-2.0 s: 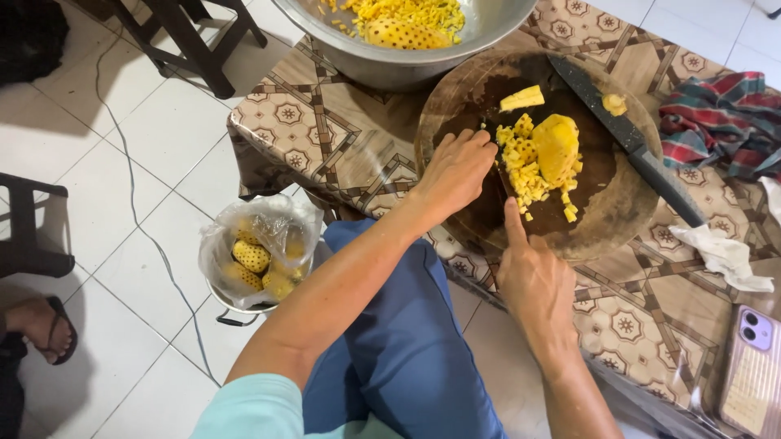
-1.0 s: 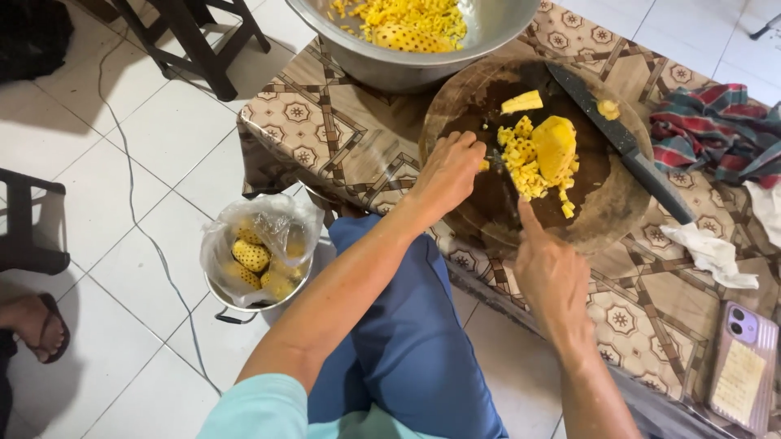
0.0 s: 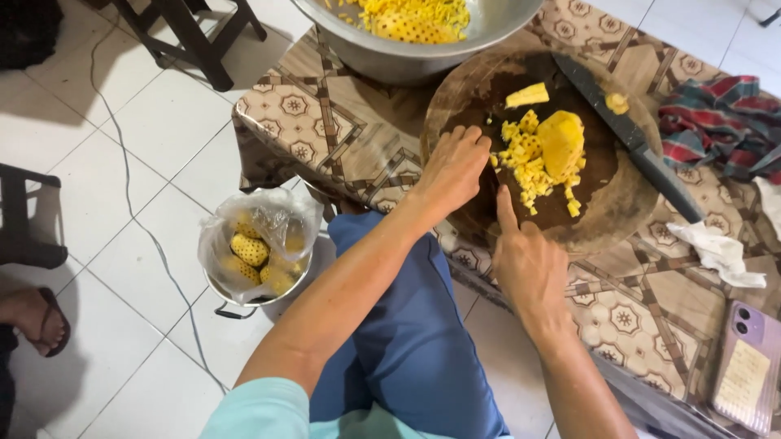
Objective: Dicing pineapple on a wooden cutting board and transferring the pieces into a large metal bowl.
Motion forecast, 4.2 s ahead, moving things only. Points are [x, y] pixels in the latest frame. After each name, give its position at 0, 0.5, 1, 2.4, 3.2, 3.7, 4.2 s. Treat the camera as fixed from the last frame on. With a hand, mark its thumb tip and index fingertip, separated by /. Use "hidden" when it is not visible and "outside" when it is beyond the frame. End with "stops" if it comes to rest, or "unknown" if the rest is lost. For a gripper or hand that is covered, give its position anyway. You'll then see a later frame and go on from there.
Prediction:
small black-handled knife: [500, 184] [513, 192] [518, 195] [502, 192] stops
left hand: [468, 175]/[480, 157] [481, 173]/[483, 162] [470, 178]/[480, 161] [468, 186]/[476, 162] [466, 182]/[474, 162] [463, 181]/[471, 165] [456, 179]/[466, 169]
right hand: [511, 239]/[502, 193] [538, 244]/[521, 202] [542, 247]/[528, 206] [516, 243]/[505, 200] [511, 238]/[500, 195] [514, 237]/[501, 192] [519, 241]/[506, 198]

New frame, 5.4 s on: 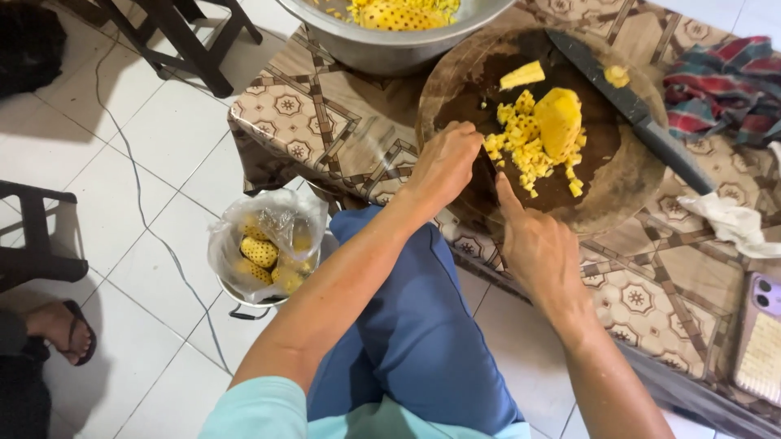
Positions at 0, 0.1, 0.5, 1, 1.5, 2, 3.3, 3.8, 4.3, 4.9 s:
small black-handled knife: [498, 172] [493, 166] [507, 186] [502, 176] [526, 172] [476, 184] [515, 171] [499, 182] [488, 164] [502, 197]
pineapple slice: hidden hidden hidden hidden [509, 134] [514, 139] [473, 150] [473, 154] [476, 150] [482, 146]
left hand: [468, 154]/[472, 154] [470, 156]/[476, 150] [465, 168]/[473, 152] [463, 173]/[472, 149] [492, 125]/[501, 124] [495, 141]/[510, 147] [457, 153]/[472, 152] [470, 149]/[466, 154] [470, 150]/[466, 153] [481, 159]/[470, 155]
right hand: [514, 215]/[502, 183] [507, 207]/[498, 172] [523, 233]/[514, 195] [507, 223]/[498, 182] [544, 221]/[531, 187] [496, 227]/[478, 194] [532, 217]/[520, 182] [516, 229]/[505, 192] [499, 216]/[492, 171] [518, 242]/[509, 208]

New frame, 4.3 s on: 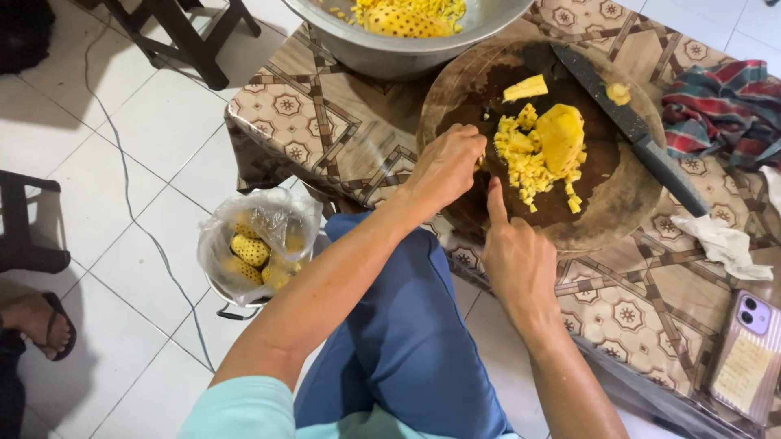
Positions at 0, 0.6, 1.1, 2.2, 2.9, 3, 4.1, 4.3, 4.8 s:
small black-handled knife: [492, 178] [505, 212] [523, 213] [517, 202] [507, 193] [508, 193] [486, 198] [501, 200] [521, 195]
left hand: [472, 161]/[468, 165] [483, 171]/[472, 167] [479, 173]/[477, 162] [476, 164]/[476, 161] [462, 174]/[472, 165] [461, 175]/[473, 165] [500, 167]/[509, 147] [504, 158]/[508, 152] [478, 161]/[483, 153]
right hand: [501, 231]/[496, 186] [520, 258]/[512, 223] [542, 262]/[530, 227] [528, 246]/[520, 207] [526, 235]/[513, 204] [527, 238]/[511, 204] [498, 246]/[486, 214] [519, 250]/[505, 209] [541, 248]/[533, 205]

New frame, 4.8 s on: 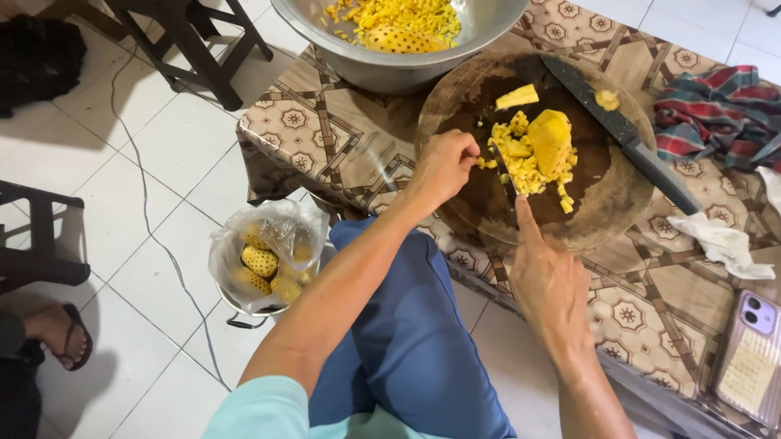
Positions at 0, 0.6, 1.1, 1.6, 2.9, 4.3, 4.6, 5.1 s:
small black-handled knife: [512, 193] [503, 188] [495, 189] [498, 195] [510, 192] [486, 183] stops
pineapple slice: [519, 149] [519, 149] [519, 149] [519, 149] [472, 155] hidden hidden hidden
left hand: [473, 163]/[478, 156] [464, 169]/[468, 175] [466, 184]/[474, 171] [464, 187]/[469, 169] [467, 147]/[474, 146] [473, 177]/[471, 176] [477, 176]/[475, 168] [479, 157]/[482, 157]
right hand: [532, 243]/[524, 202] [519, 237]/[508, 200] [508, 234]/[500, 197] [519, 243]/[506, 204] [530, 234]/[521, 198] [488, 236]/[488, 190] [489, 240]/[491, 189] [482, 241]/[483, 194]

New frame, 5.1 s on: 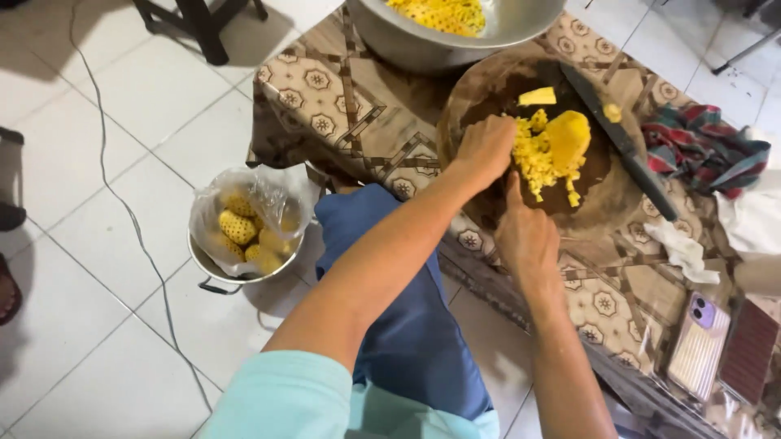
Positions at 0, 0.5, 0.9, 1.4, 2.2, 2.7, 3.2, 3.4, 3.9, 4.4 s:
small black-handled knife: [511, 172] [508, 175] [515, 178] [529, 181] [524, 183] [520, 175] [518, 177] [514, 170] [516, 177] [522, 183]
left hand: [503, 146]/[504, 146] [497, 159]/[500, 158] [496, 163]/[498, 155] [491, 163]/[512, 130] [489, 176]/[497, 156] [490, 173]/[499, 156] [490, 176]/[497, 154] [489, 173]/[495, 154] [492, 165]/[497, 158] [484, 157]/[491, 162]
right hand: [505, 221]/[509, 179] [504, 215]/[509, 180] [522, 216]/[520, 177] [536, 219]/[543, 186] [539, 226]/[532, 191] [528, 220]/[523, 186] [531, 223]/[524, 186] [523, 212]/[517, 180] [528, 222]/[523, 187] [533, 225]/[533, 188]

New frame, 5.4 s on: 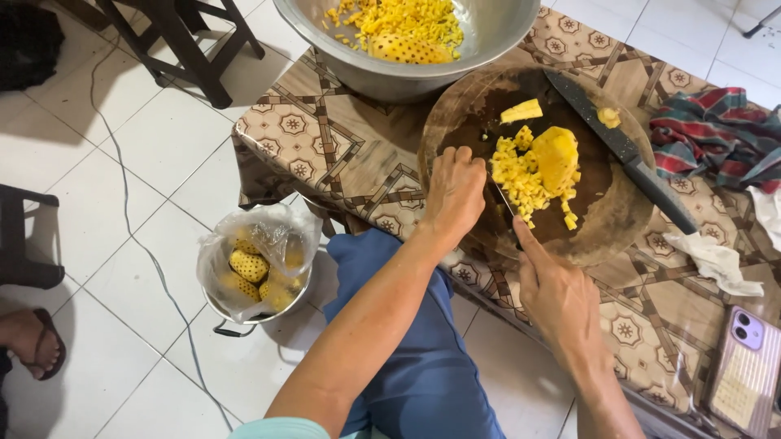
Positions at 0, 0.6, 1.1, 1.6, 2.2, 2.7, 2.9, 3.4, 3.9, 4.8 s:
small black-handled knife: [512, 215] [544, 220] [556, 226] [552, 229] [569, 228] [566, 242] [543, 241] [518, 206] [512, 215] [499, 215]
pineapple slice: hidden hidden hidden hidden [544, 160] [546, 166] [546, 157] [492, 170] stops
left hand: [472, 190]/[476, 178] [491, 183]/[511, 169] [512, 185]/[517, 182] [525, 164]/[528, 155] [531, 170]/[535, 162] [525, 173]/[527, 174] [535, 163]/[533, 161] [482, 169]/[482, 165] [479, 177]/[475, 178] [477, 183]/[475, 181]
right hand: [531, 263]/[518, 227] [560, 272]/[560, 230] [571, 281]/[571, 237] [568, 284]/[567, 241] [586, 286]/[583, 241] [577, 309]/[585, 263] [555, 303]/[563, 257] [531, 242]/[525, 214] [530, 262]/[522, 228] [511, 275]/[504, 226]

